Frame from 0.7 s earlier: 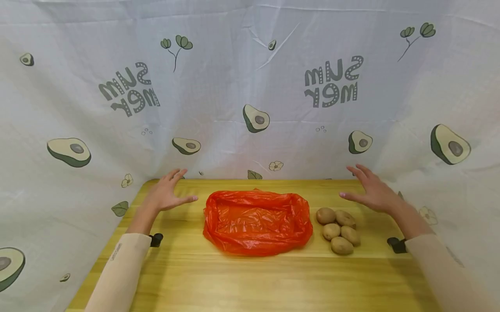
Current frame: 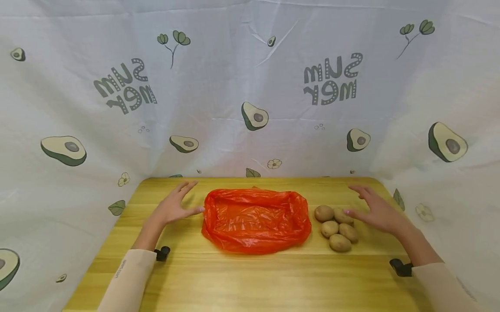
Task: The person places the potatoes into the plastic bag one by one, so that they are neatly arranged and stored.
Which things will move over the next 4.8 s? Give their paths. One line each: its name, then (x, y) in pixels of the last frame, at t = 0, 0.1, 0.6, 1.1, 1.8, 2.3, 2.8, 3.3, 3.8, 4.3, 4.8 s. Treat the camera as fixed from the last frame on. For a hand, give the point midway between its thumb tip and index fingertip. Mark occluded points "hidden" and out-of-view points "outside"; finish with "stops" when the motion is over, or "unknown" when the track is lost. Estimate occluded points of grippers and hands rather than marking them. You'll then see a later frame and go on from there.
small yellow potato: (349, 232) (349, 232) (349, 232) (349, 232) (349, 232) (353, 230) (343, 217) (324, 212) (305, 208) (277, 204) (256, 204)
left hand: (208, 196) (210, 198) (218, 205) (224, 214) stops
right hand: (359, 200) (359, 204) (362, 216) (360, 227) (358, 234) (361, 231) (351, 219) (332, 213) (312, 210) (282, 206) (261, 206)

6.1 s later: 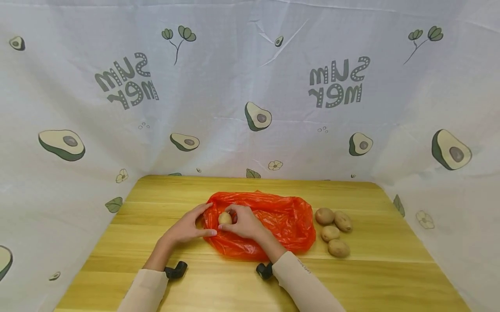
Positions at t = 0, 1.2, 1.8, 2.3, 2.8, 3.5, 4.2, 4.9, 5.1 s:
right hand: (229, 222) (252, 219) (276, 215) (302, 216) (328, 216) (347, 224) (355, 230) stops

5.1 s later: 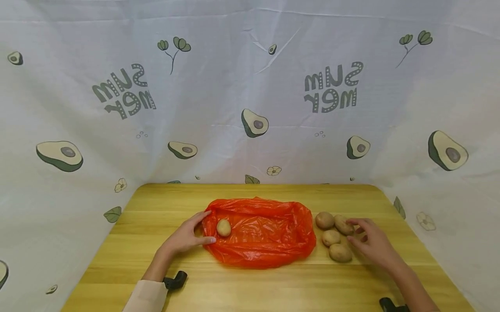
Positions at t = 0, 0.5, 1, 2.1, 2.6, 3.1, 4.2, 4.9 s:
oblong spotted potato: (344, 225) (346, 225) (345, 224) (347, 226) (346, 221) (338, 217) (302, 211) (278, 209)
right hand: (357, 231) (356, 228) (352, 225) (353, 227) (352, 221) (344, 216) (309, 211) (282, 210)

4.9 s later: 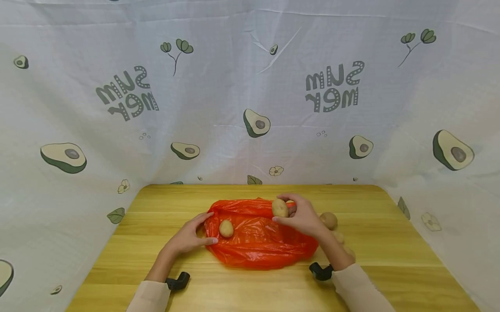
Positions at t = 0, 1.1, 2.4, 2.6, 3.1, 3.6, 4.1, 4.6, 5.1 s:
oblong spotted potato: (280, 209) (250, 217) (240, 229) stops
right hand: (284, 210) (255, 220) (245, 233) (246, 231) (252, 226) (262, 222) (276, 217) (288, 213) (306, 210)

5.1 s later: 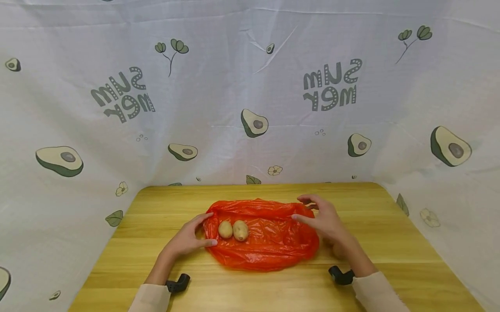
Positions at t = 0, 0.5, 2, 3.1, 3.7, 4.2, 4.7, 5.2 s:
round brown potato: (328, 220) (328, 220) (327, 219) (320, 204) (303, 204) (287, 206) (272, 211) (263, 216)
right hand: (305, 209) (330, 205) (335, 219) (328, 202) (309, 204) (294, 208) (279, 212) (269, 218)

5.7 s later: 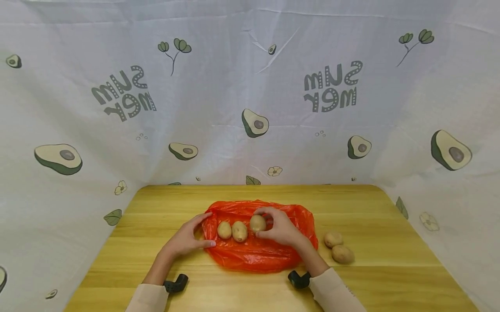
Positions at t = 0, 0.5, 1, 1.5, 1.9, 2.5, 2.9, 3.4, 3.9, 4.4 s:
right hand: (263, 226) (260, 233) (260, 233) (266, 225) (274, 222) (291, 220) (305, 218) (325, 220) (339, 229) (345, 240)

